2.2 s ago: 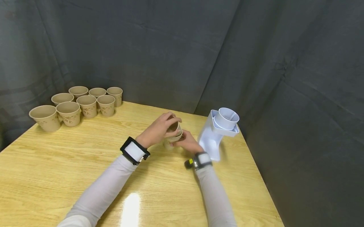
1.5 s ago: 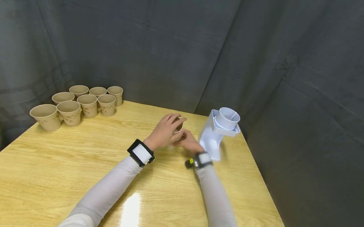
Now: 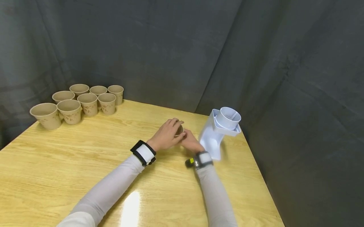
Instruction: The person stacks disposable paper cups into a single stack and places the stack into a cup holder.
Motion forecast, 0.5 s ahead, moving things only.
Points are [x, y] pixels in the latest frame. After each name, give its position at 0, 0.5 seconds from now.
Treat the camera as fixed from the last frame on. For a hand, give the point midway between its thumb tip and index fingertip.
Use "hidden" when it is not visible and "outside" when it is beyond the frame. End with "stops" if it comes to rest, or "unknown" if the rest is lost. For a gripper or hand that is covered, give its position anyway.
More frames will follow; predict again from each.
left hand: [186, 128] [160, 117]

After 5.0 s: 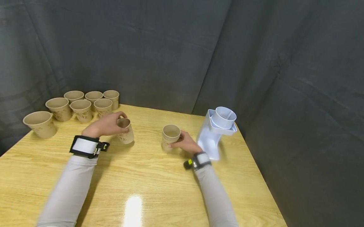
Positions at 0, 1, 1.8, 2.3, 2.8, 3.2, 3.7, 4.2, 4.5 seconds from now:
brown paper cup: [125, 131] [144, 112] [161, 121] [165, 125] [169, 130] [170, 130] [170, 135] [169, 134] hidden
left hand: [128, 125] [144, 109] [164, 118] [169, 121] [175, 126] [176, 125] [176, 131] [172, 127] [157, 116]

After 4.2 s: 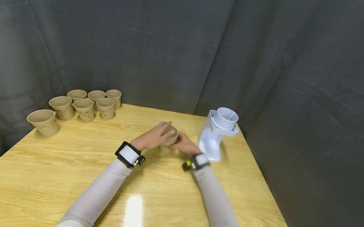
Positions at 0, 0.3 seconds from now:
left hand: [174, 127] [158, 116]

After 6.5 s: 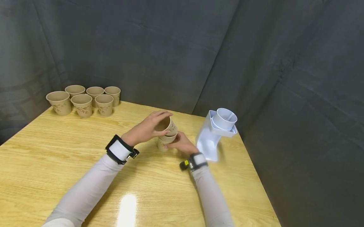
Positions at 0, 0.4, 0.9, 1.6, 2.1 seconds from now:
brown paper cup: [166, 126] [167, 128] [170, 133] hidden hidden
left hand: [172, 123] [176, 126] [177, 131] [165, 121] [127, 104]

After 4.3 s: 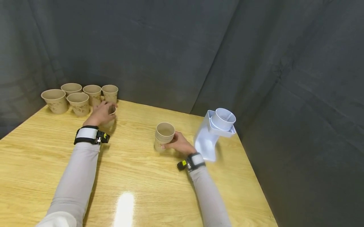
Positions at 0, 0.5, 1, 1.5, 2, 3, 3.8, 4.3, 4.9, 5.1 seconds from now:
brown paper cup: [109, 114] [116, 123] [129, 123] [138, 121] [143, 116] [163, 122] [166, 126] [168, 130] stops
left hand: [116, 111] [125, 119] [136, 119] [144, 115] [149, 110] [168, 117] [176, 125] [178, 129] [178, 132] [178, 132]

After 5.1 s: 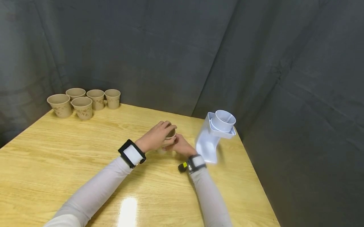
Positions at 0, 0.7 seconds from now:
left hand: [178, 134] [149, 121]

